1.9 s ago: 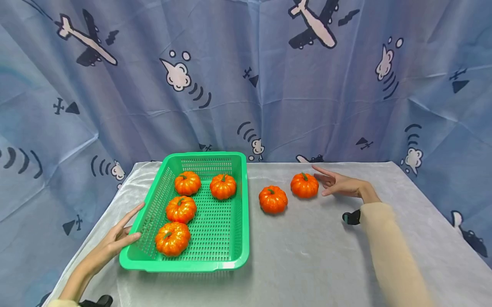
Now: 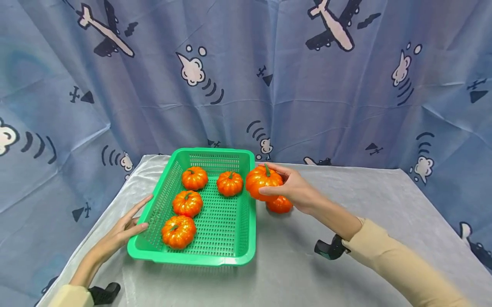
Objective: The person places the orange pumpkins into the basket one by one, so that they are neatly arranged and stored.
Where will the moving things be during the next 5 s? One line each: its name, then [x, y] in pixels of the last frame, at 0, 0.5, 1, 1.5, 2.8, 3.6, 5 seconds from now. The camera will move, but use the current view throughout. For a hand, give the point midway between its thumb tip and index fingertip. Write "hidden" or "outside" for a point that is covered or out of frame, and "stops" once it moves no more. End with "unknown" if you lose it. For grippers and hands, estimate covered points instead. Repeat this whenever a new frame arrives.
small orange pumpkin: [264, 182] [228, 189] [218, 195] [217, 200] [220, 208] stops
right hand: [267, 177] [233, 183] [222, 191] [220, 198] [221, 192] [304, 205] [289, 196]

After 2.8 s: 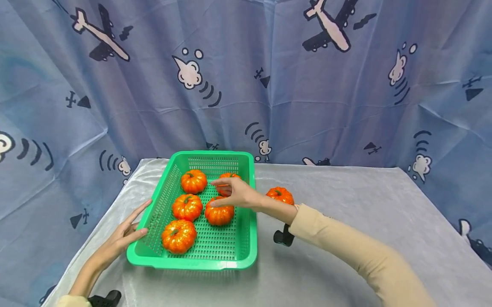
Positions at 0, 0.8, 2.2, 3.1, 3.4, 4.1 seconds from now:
small orange pumpkin: [280, 200] [280, 200] [277, 199] [302, 176] [330, 179] [310, 187]
right hand: [220, 195] [304, 205] [288, 197] [304, 173] [330, 174] [309, 181]

